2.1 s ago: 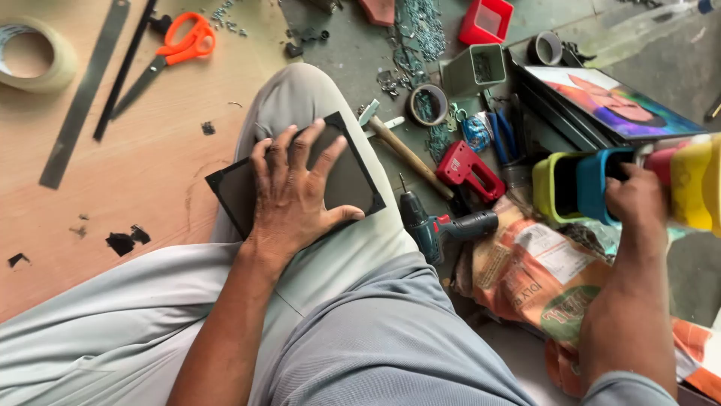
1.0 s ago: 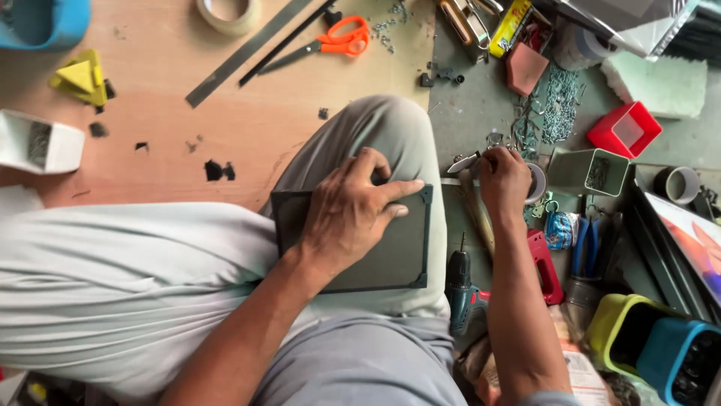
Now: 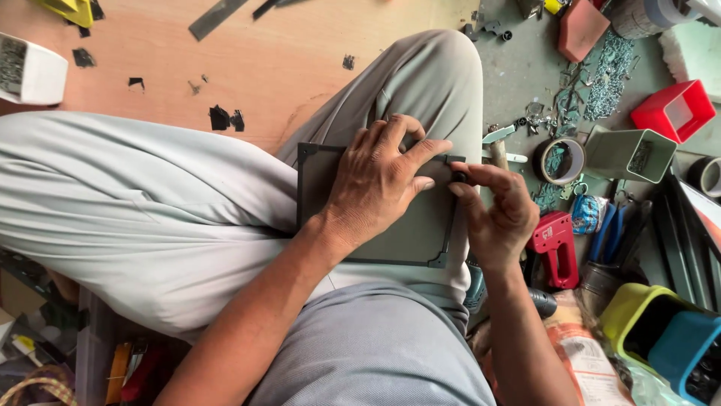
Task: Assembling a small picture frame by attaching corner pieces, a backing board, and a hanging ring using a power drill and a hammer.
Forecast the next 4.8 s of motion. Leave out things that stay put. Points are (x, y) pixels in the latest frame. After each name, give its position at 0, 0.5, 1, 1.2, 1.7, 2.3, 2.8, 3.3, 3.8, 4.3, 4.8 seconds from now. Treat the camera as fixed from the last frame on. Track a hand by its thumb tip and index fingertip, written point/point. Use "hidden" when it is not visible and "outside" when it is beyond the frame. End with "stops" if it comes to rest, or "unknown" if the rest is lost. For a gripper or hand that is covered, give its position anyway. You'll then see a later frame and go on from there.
left hand: (429, 186)/(445, 143) (441, 188)/(456, 151) (449, 196)/(459, 148) (444, 193)/(452, 144) (443, 172)/(440, 147) (443, 174)/(445, 147) (447, 168)/(446, 141) (446, 172)/(442, 146) (441, 171)/(439, 147) (437, 177)/(437, 151) (435, 213)/(444, 171)
right hand: (454, 187)/(473, 169) (548, 153)/(557, 148) (536, 132)/(541, 127) (470, 174)/(465, 161) (478, 152)/(481, 141) (606, 95)/(614, 85) (612, 84)/(608, 74) (479, 169)/(475, 168) (462, 162)/(460, 160) (459, 164)/(459, 160) (495, 166)/(490, 147)

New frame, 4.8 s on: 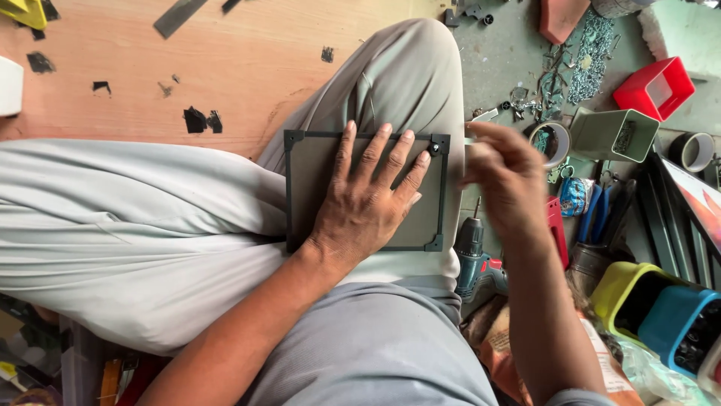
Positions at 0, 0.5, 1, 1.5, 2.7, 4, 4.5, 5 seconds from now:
left hand: (419, 198)/(425, 155) (425, 225)/(426, 149) (421, 246)/(425, 151) (416, 256)/(425, 153) (419, 254)/(425, 149) (413, 246)/(424, 146) stops
right hand: (476, 147)/(471, 128) (486, 186)/(503, 159) (443, 149)/(443, 129) (439, 159)/(442, 149) (583, 78)/(580, 72) (460, 142)/(456, 140) (439, 140)/(441, 135) (464, 143)/(455, 131)

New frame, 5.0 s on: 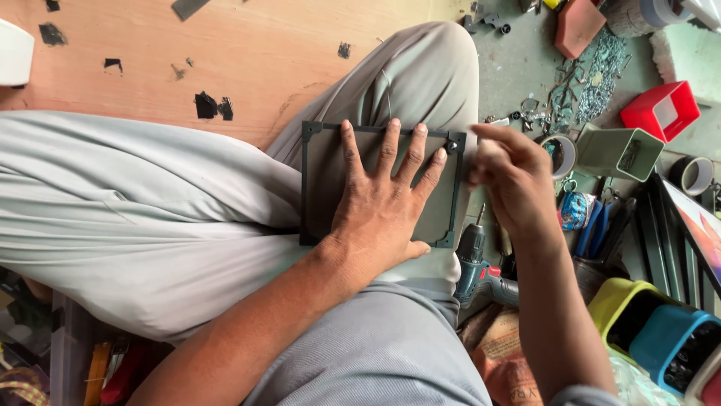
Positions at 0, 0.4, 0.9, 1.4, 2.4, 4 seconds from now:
cordless power drill: (475, 273) (475, 273) (475, 273) (475, 273) (475, 273) (610, 185)
wooden-handled hammer: (499, 231) (497, 180) (538, 187) (612, 220) (505, 211) (488, 196)
right hand: (482, 150)/(474, 137) (494, 214)/(509, 190) (602, 217)/(615, 189) (536, 240)/(546, 206) (514, 271)/(515, 247) (614, 240)/(618, 238)

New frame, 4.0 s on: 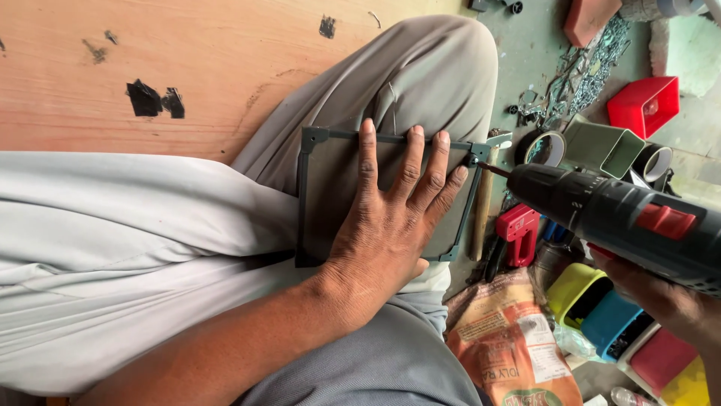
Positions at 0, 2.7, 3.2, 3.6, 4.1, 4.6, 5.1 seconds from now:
small black picture frame: (389, 200) (389, 205) (394, 210) (390, 208) (388, 212) (387, 212) (397, 217)
cordless power drill: (631, 223) hidden hidden hidden (602, 248) (599, 249) (583, 267)
left hand: (421, 263)/(464, 164) (466, 155)/(458, 161) (463, 157)/(447, 176) (462, 155)/(448, 173) (458, 159)/(446, 176) (460, 161)/(447, 179) (477, 170)/(476, 170)

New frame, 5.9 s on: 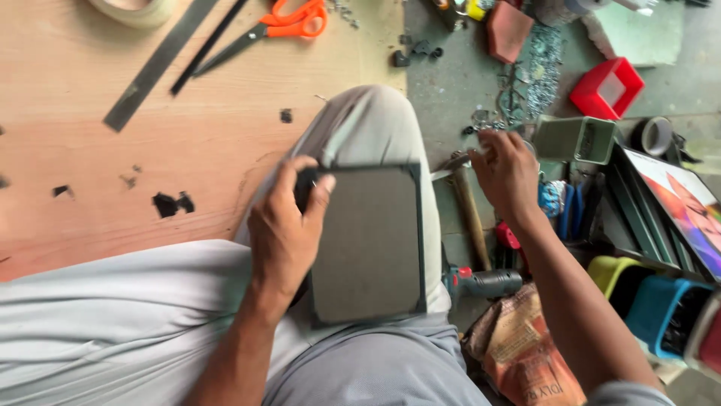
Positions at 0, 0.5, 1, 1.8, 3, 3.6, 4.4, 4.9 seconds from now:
small black picture frame: (366, 245) (350, 257) (351, 248) (354, 247) (353, 250) stops
small black corner piece: hidden hidden (401, 185) (392, 185) (390, 190) stops
left hand: (329, 178)/(309, 163) (393, 228)/(380, 178) (392, 218)/(388, 169) (394, 199)/(384, 173) (390, 201)/(382, 177) (387, 204)/(380, 177) (386, 205)/(380, 181) (385, 206)/(384, 181)
right hand: (473, 157)/(480, 141) (472, 127)/(472, 119) (401, 202)/(403, 180) (533, 97)/(529, 91) (471, 158)/(466, 166) (398, 194)/(397, 190) (398, 193)/(394, 189) (449, 213)/(447, 217)

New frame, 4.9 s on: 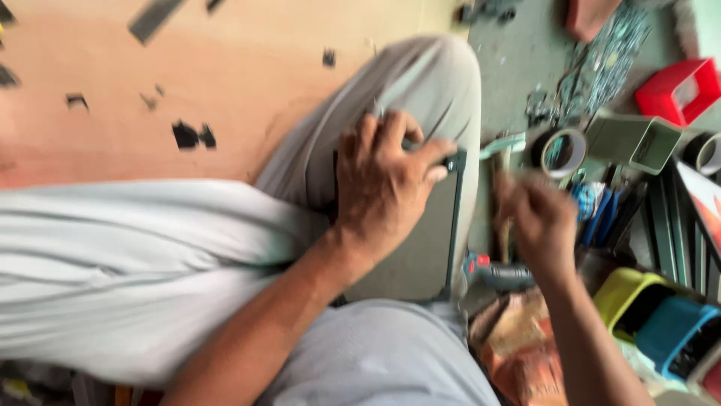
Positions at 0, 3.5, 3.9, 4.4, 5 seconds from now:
small black picture frame: (398, 226) (400, 228) (395, 221) (420, 199) (441, 238)
cordless power drill: (489, 272) hidden (550, 260) (493, 298) (493, 298)
steel ruler: (155, 17) (155, 17) (155, 17) (155, 17) outside
small black corner piece: hidden hidden hidden (425, 284) (478, 300)
small black corner piece: (451, 165) hidden hidden hidden (388, 300)
left hand: (441, 180)/(449, 152) (434, 159)/(429, 169) (445, 157)/(434, 103) (345, 238)/(333, 247) (172, 31)/(136, 4)

